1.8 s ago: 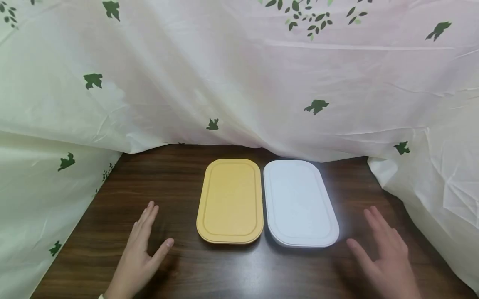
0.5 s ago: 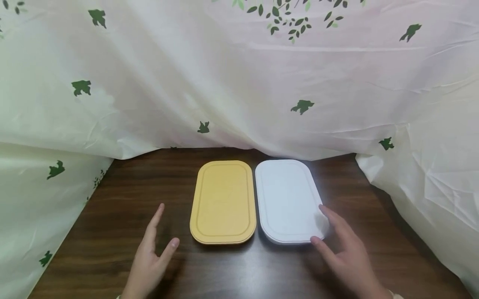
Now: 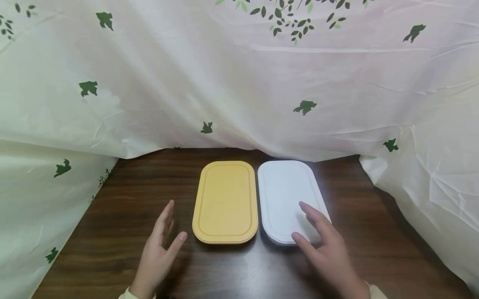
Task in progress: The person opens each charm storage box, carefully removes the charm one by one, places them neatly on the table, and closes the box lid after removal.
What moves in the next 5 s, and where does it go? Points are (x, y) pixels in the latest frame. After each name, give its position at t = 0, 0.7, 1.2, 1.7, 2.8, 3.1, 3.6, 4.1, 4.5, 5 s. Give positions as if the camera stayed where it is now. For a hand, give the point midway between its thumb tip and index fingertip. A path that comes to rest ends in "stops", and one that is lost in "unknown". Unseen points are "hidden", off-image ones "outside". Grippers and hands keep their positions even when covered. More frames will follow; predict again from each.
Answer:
left hand: (181, 219) (192, 218) (198, 220) stops
right hand: (302, 222) (277, 219) (266, 217) (255, 216) (248, 215) (247, 216) (246, 220) (249, 217) (252, 215) (248, 218)

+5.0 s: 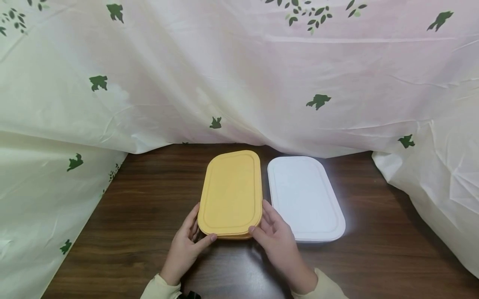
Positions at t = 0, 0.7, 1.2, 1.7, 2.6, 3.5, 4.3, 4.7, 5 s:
yellow box lid: (231, 192) (231, 191) (229, 190) (224, 187) (207, 183) (181, 189) (187, 194) (181, 194) (179, 196)
left hand: (210, 219) (210, 219) (209, 219) (205, 219) (198, 214) (193, 209) (172, 214) (157, 213) (151, 216)
right hand: (259, 215) (245, 223) (237, 228) (231, 225) (216, 221) (193, 226) (199, 227) (228, 226) (238, 229)

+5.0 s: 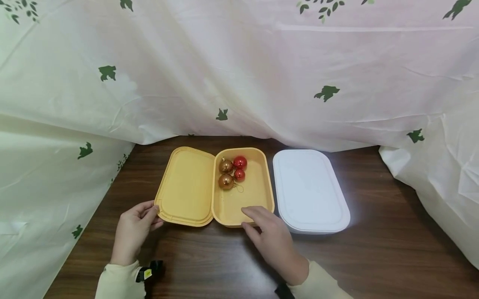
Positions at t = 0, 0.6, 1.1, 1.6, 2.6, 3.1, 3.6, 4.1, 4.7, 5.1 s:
left hand: (159, 205) (153, 209) (154, 210) (156, 212) (175, 203) (204, 200) (225, 200) (244, 202) (269, 202) (278, 201)
right hand: (244, 220) (247, 222) (243, 222) (243, 222) (247, 220) (248, 218) (260, 209) (286, 193) (312, 181) (328, 178)

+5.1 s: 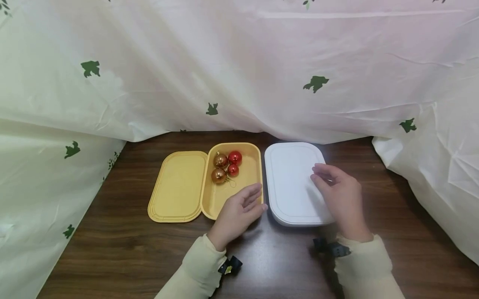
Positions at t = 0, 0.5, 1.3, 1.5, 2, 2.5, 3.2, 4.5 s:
left hand: (268, 196) (269, 195) (275, 197) (277, 198) (276, 196) (278, 195) (278, 192) (276, 184)
right hand: (319, 171) (332, 171) (335, 177) (335, 177) (335, 176) (334, 176) (331, 179) (337, 174)

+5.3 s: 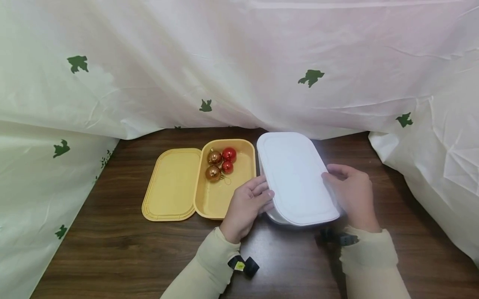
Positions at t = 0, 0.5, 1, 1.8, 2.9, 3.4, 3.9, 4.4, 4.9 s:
white box lid: (298, 178) (298, 177) (298, 175) (298, 171) (309, 173) (308, 169) (327, 166) (352, 175) (352, 179)
left hand: (276, 185) (277, 186) (281, 188) (286, 183) (300, 192) (291, 224) (291, 226) unknown
right hand: (332, 169) (332, 169) (336, 167) (292, 202) (308, 205) (317, 200) (348, 194) (403, 194) (398, 200)

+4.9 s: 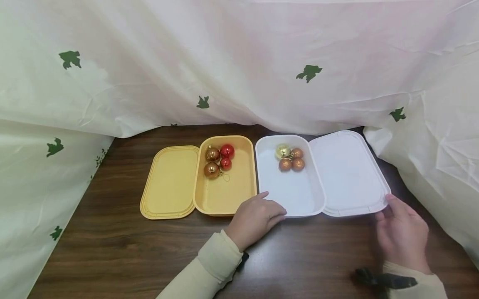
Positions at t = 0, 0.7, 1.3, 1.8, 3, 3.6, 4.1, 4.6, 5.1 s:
right hand: (393, 192) (393, 204) (387, 210) (387, 211) (371, 202) (351, 195) (335, 192) (312, 190) (295, 187)

